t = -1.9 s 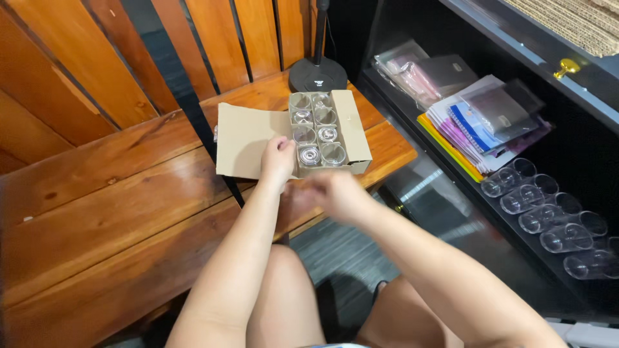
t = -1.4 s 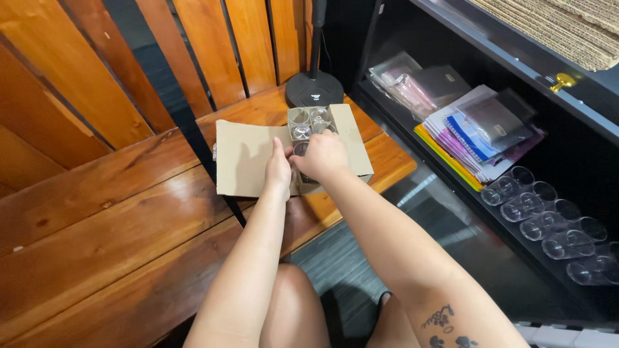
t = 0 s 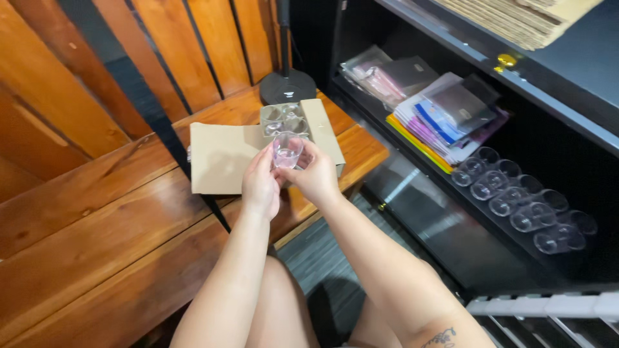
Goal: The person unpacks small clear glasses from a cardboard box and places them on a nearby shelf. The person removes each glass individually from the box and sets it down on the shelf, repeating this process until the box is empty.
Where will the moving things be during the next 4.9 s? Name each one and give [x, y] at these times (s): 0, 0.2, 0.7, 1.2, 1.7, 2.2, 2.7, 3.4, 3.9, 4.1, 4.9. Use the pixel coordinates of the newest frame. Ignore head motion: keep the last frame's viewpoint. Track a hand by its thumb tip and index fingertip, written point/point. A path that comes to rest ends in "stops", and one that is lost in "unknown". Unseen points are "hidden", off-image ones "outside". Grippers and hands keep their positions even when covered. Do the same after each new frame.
small clear glass: [287, 151] [309, 155] [431, 118] [616, 42] [610, 26] [603, 25] [598, 25] [596, 19] [587, 27] stops
left hand: [271, 147]/[276, 140] [291, 150]/[298, 142] [418, 114]/[412, 114] [564, 80]/[586, 45] [585, 61]/[598, 29] [591, 72]/[598, 49] [601, 70]/[594, 37] [604, 61]/[597, 32] [602, 61]/[593, 29] [603, 72]/[593, 39] [336, 157]/[338, 150]
right hand: [273, 170]/[291, 139] [296, 175]/[315, 142] [411, 135]/[447, 109] [592, 66]/outside [585, 51]/outside [586, 44]/outside [592, 42]/outside [589, 42]/outside outside outside [336, 151]/[339, 147]

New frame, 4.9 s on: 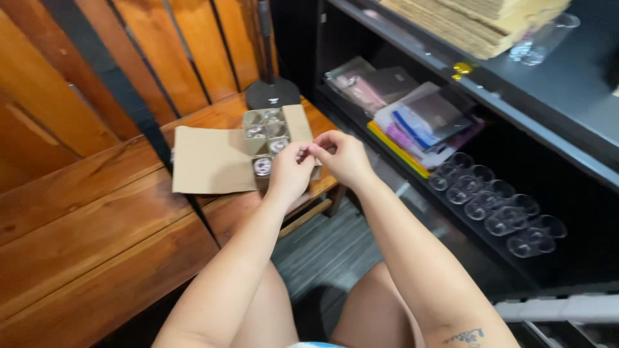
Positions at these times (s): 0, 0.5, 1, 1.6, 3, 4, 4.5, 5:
small clear glass: [263, 167] [264, 162] [262, 161] [266, 159] [320, 125] [524, 34] [547, 33] [542, 37]
left hand: [313, 154]/[315, 148] [253, 166]/[256, 159] [258, 167]/[257, 158] [257, 160]/[258, 156] [328, 134]/[310, 122] [524, 56]/[510, 30] [541, 48]/[534, 31] [536, 50]/[525, 33]
right hand: [311, 148]/[314, 145] [261, 166]/[264, 157] [261, 168]/[265, 159] [261, 166]/[264, 151] [322, 138]/[336, 125] [514, 64]/[535, 42] [532, 54]/[556, 41] [530, 56]/[555, 41]

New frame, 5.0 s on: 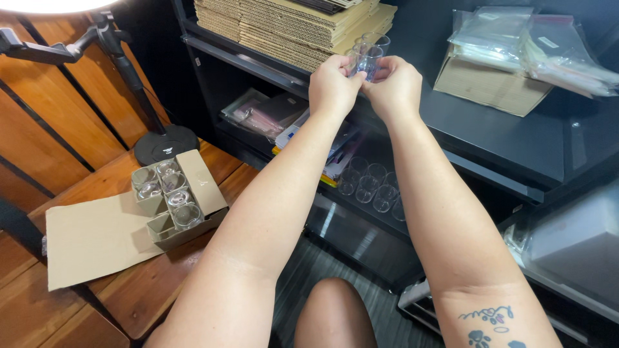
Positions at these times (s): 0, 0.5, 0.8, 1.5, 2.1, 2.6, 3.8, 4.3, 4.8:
small clear glass: [187, 215] [187, 215] [187, 215] [187, 215] [182, 213] [181, 213] [236, 155] [327, 119] [411, 73]
left hand: [363, 75]/[353, 61] [361, 82]/[348, 63] [328, 118]/[322, 96] [160, 225]/[159, 219] [169, 219]/[173, 213] [163, 218]/[171, 211] [211, 155]/[214, 139] [307, 120]/[305, 108] [391, 94]/[398, 69]
right hand: [361, 80]/[376, 65] [360, 86]/[381, 65] [358, 92]/[376, 76] [186, 208]/[187, 195] [177, 227]/[188, 210] [179, 232]/[185, 207] [217, 168]/[241, 135] [309, 134]/[334, 98] [401, 81]/[430, 55]

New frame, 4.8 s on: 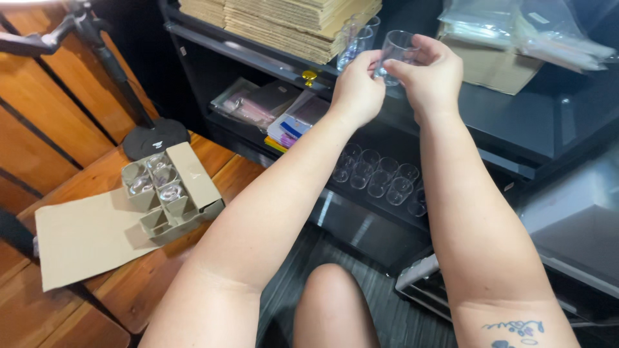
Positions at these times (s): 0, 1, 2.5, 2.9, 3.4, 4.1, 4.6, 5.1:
small clear glass: [170, 192] [170, 192] [170, 192] [170, 192] [166, 196] [160, 193] [171, 175] [206, 173]
left hand: [377, 78]/[382, 53] [386, 75]/[379, 45] [302, 155]/[292, 108] [185, 213]/[175, 186] [159, 204]/[160, 195] [152, 203]/[148, 193] [147, 178]/[145, 168] [214, 177]/[190, 164]
right hand: [385, 64]/[413, 37] [380, 55]/[406, 33] [288, 117]/[293, 103] [175, 196]/[173, 185] [165, 203]/[165, 188] [154, 203]/[150, 184] [159, 186]/[180, 164] [206, 185]/[214, 167]

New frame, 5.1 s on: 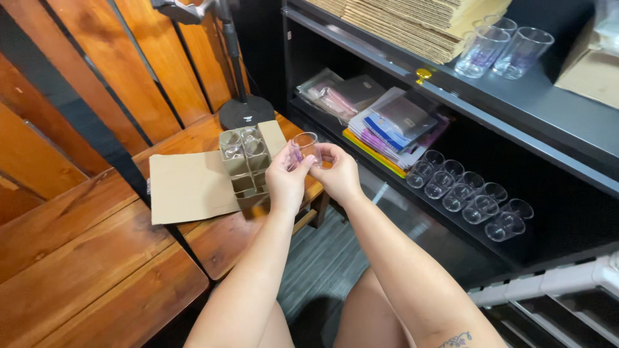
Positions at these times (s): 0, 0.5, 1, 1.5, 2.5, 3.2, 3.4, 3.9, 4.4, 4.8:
small clear glass: [304, 151] [404, 113] [534, 64] [527, 63] [521, 69] stops
left hand: [315, 156]/[293, 140] [414, 125]/[391, 97] [524, 84]/[516, 56] [522, 82]/[508, 64] [518, 96]/[507, 68] [519, 98]/[506, 68] [513, 94]/[506, 66] [406, 125]/[403, 103] [226, 168]/[223, 164] [222, 159]/[224, 156]
right hand: [307, 163]/[315, 147] [401, 129]/[418, 109] [513, 84]/[549, 62] [511, 84]/[544, 62] [544, 82]/[558, 61] [598, 89]/[592, 74] [613, 89]/[594, 70] [538, 60]/[537, 62] [276, 151]/[277, 145] [232, 156]/[235, 151]

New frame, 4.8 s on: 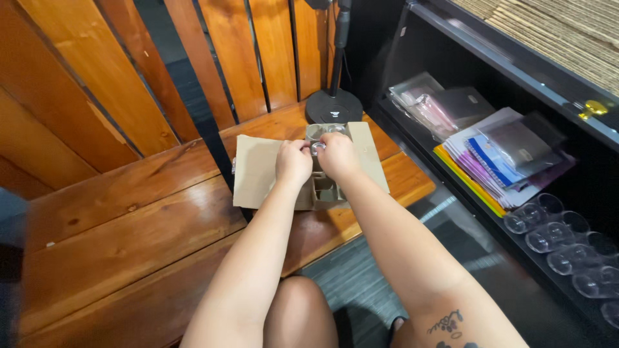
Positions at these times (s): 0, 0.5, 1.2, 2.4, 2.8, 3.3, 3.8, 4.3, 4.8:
small clear glass: [317, 148] [309, 146] [321, 128] [477, 145] outside outside outside outside outside
left hand: [307, 149]/[308, 145] [309, 154]/[313, 149] [303, 119]/[308, 134] [493, 157]/[459, 133] outside outside outside outside outside
right hand: [318, 148]/[322, 143] [309, 150]/[317, 145] [314, 136]/[330, 117] [474, 160]/[492, 144] outside outside outside outside outside

